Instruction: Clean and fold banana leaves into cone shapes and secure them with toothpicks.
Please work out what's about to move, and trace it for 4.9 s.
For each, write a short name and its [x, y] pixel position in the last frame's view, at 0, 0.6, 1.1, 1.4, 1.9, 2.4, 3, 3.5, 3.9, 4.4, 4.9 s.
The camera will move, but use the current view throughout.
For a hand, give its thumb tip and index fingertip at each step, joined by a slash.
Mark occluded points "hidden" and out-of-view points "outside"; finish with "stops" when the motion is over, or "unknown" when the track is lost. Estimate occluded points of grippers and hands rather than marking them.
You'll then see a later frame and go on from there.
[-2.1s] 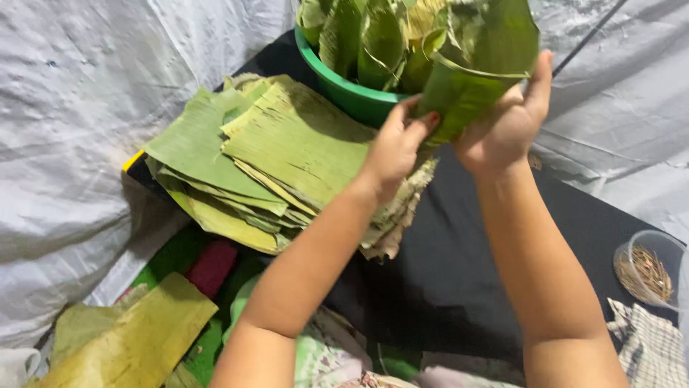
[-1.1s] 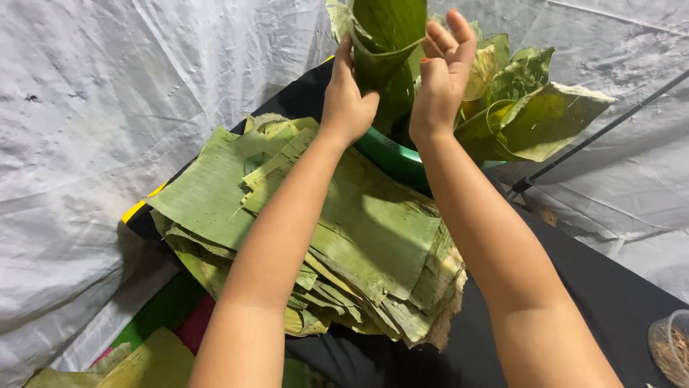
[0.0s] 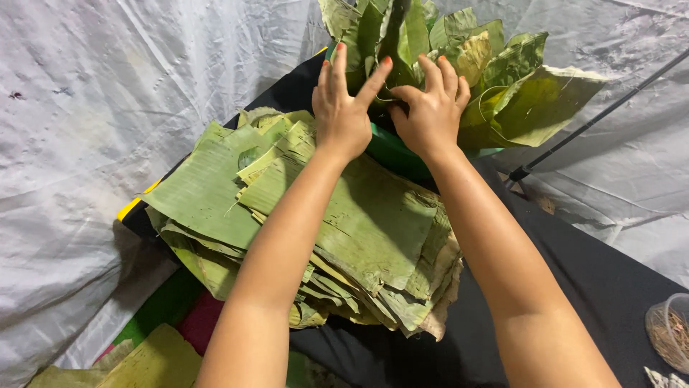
rolled banana leaf cone: [392, 59] [395, 67] [391, 84] [391, 84] [391, 84] [391, 84] [391, 84] [391, 84] hidden hidden hidden
flat rectangular banana leaf: [344, 210] [344, 210] [344, 210] [344, 210] [329, 210] [346, 227] [424, 271] [594, 332] [617, 377] outside outside
white checkered cloth: [662, 380] [662, 380] [662, 380] [662, 380] [662, 380] [662, 380] [662, 380] [662, 380] [662, 380] outside outside
left hand: [355, 105]/[386, 63] [358, 101]/[362, 98] [347, 111]/[351, 80] [303, 128]/[304, 103] [268, 197]/[241, 178] [251, 206]/[250, 204] [289, 235]/[300, 217] [445, 290]/[463, 266] [487, 324]/[494, 310] [501, 315]/[488, 298] [506, 328]/[515, 324]
right hand: [394, 110]/[395, 94] [404, 122]/[415, 91] [425, 109]/[417, 86] [411, 134]/[407, 124] [390, 250]/[390, 237] [411, 249]/[415, 231] [475, 269]/[476, 250] [613, 355]/[622, 336] outside outside outside

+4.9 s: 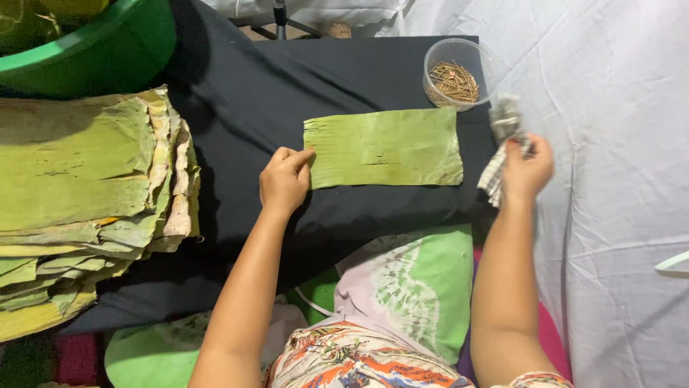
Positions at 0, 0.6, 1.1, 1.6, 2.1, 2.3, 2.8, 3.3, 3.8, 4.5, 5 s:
white checkered cloth: [503, 151] [377, 163] [401, 160] [447, 145] [356, 163] [383, 151] [407, 133] [365, 148] [426, 142] [377, 152] [429, 143]
left hand: [306, 160]/[312, 152] [309, 163]/[311, 156] [316, 167]/[318, 161] [314, 170]/[319, 165] [312, 171]/[316, 169] stops
right hand: [505, 143]/[513, 138] [362, 163]/[369, 139] [376, 162]/[382, 133] [451, 135]/[456, 122] [334, 167]/[331, 140] [362, 151]/[362, 125] [417, 115]/[414, 102] [348, 153]/[350, 120] [423, 137]/[424, 120] [353, 163]/[351, 133] [429, 140]/[426, 124]

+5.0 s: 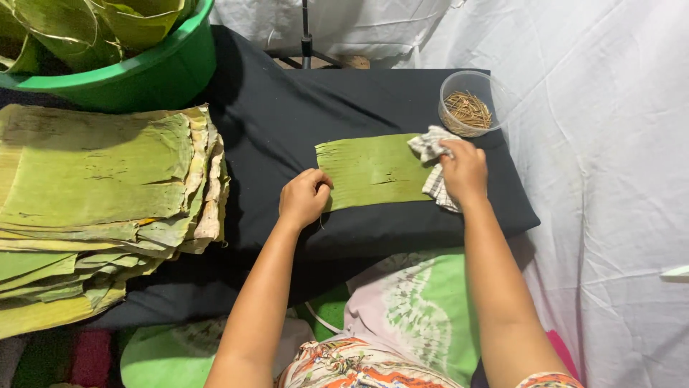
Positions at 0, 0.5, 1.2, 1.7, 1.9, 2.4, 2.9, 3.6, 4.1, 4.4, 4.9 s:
white checkered cloth: [439, 164] [372, 178] [437, 171] [410, 165] [395, 176] [395, 176] [396, 169] [313, 158] [401, 170] [376, 164] [316, 155]
left hand: [324, 185]/[329, 184] [324, 186]/[329, 185] [322, 185]/[326, 186] [320, 187]/[325, 186] [320, 186]/[323, 186] [319, 183]/[322, 181] [429, 196]/[423, 165] [322, 149]/[315, 149] [429, 188]/[420, 156] [406, 187]/[394, 155] [322, 157]/[314, 153]
right hand: [440, 161]/[437, 146] [355, 185]/[354, 157] [435, 165]/[435, 151] [411, 157]/[421, 133] [436, 163]/[443, 149] [457, 178]/[459, 166] [458, 178]/[454, 170] stops

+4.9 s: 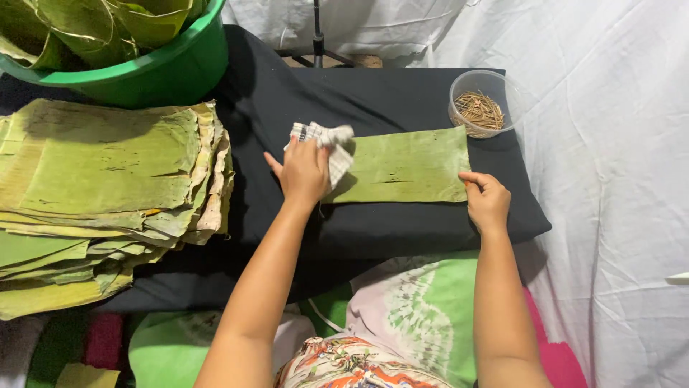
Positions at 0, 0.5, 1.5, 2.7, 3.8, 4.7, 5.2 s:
white checkered cloth: [323, 154] [402, 175] [322, 133] [302, 143] [271, 164] stops
left hand: [328, 156]/[321, 152] [422, 202]/[417, 169] [322, 145]/[309, 139] [302, 153]/[294, 142] [322, 212]/[322, 189] [339, 209]/[327, 189] [331, 209]/[330, 199]
right hand: [470, 182]/[463, 173] [467, 181]/[462, 174] [469, 182]/[464, 174] [470, 180]/[465, 173] [483, 195]/[471, 175] [477, 188]/[475, 180] [484, 187]/[484, 184]

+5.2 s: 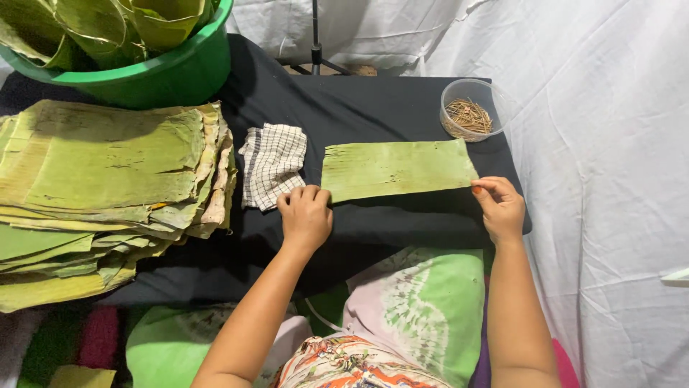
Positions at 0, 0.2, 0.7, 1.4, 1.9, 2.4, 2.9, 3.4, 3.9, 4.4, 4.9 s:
flat rectangular banana leaf: [398, 169] [402, 171] [399, 176] [393, 167] [376, 163] [381, 158] stops
white checkered cloth: [273, 164] [273, 164] [273, 164] [273, 164] [273, 164] [273, 164] [276, 149] [348, 119] [371, 154] [343, 151] [314, 133]
left hand: [327, 208]/[326, 198] [345, 213]/[334, 199] [332, 211]/[329, 207] [303, 133]/[306, 128] [309, 126]/[310, 126] [311, 134]/[312, 130] [302, 187]/[290, 159] [370, 161]/[352, 132] [410, 181]/[406, 150] [378, 165]/[371, 142] [319, 133]/[316, 126]
right hand: [474, 187]/[474, 183] [480, 187]/[479, 183] [480, 193]/[478, 188] [496, 129]/[494, 124] [449, 160]/[451, 148] [442, 161]/[447, 148] [450, 166]/[448, 160] [449, 167]/[447, 162] stops

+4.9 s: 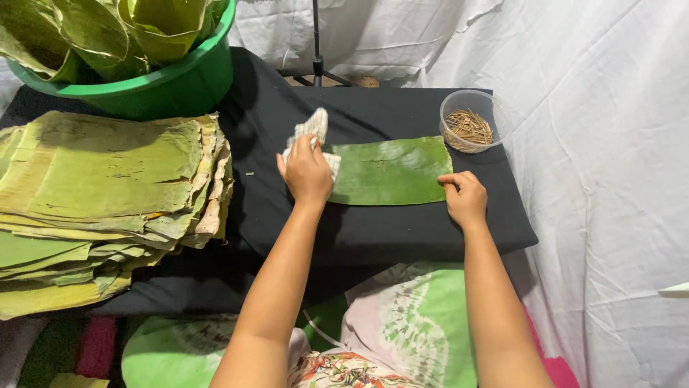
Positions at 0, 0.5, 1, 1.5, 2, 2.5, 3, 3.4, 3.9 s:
white checkered cloth: [311, 148] [386, 167] [343, 158] [296, 130] [380, 166] [327, 155] [332, 135] [364, 176] [361, 173]
left hand: [318, 146]/[315, 139] [418, 192]/[412, 160] [377, 177]/[368, 150] [287, 131]/[291, 127] [402, 193]/[398, 165] [349, 177]/[341, 155] [339, 145]/[331, 129] [325, 178]/[313, 155] [325, 179]/[316, 157]
right hand: [447, 181]/[442, 177] [446, 180]/[442, 177] [447, 181]/[442, 177] [446, 179]/[441, 176] [444, 179]/[439, 176] [444, 182]/[440, 178] [444, 182]/[439, 178] [446, 179]/[443, 175] [341, 173]/[349, 152]

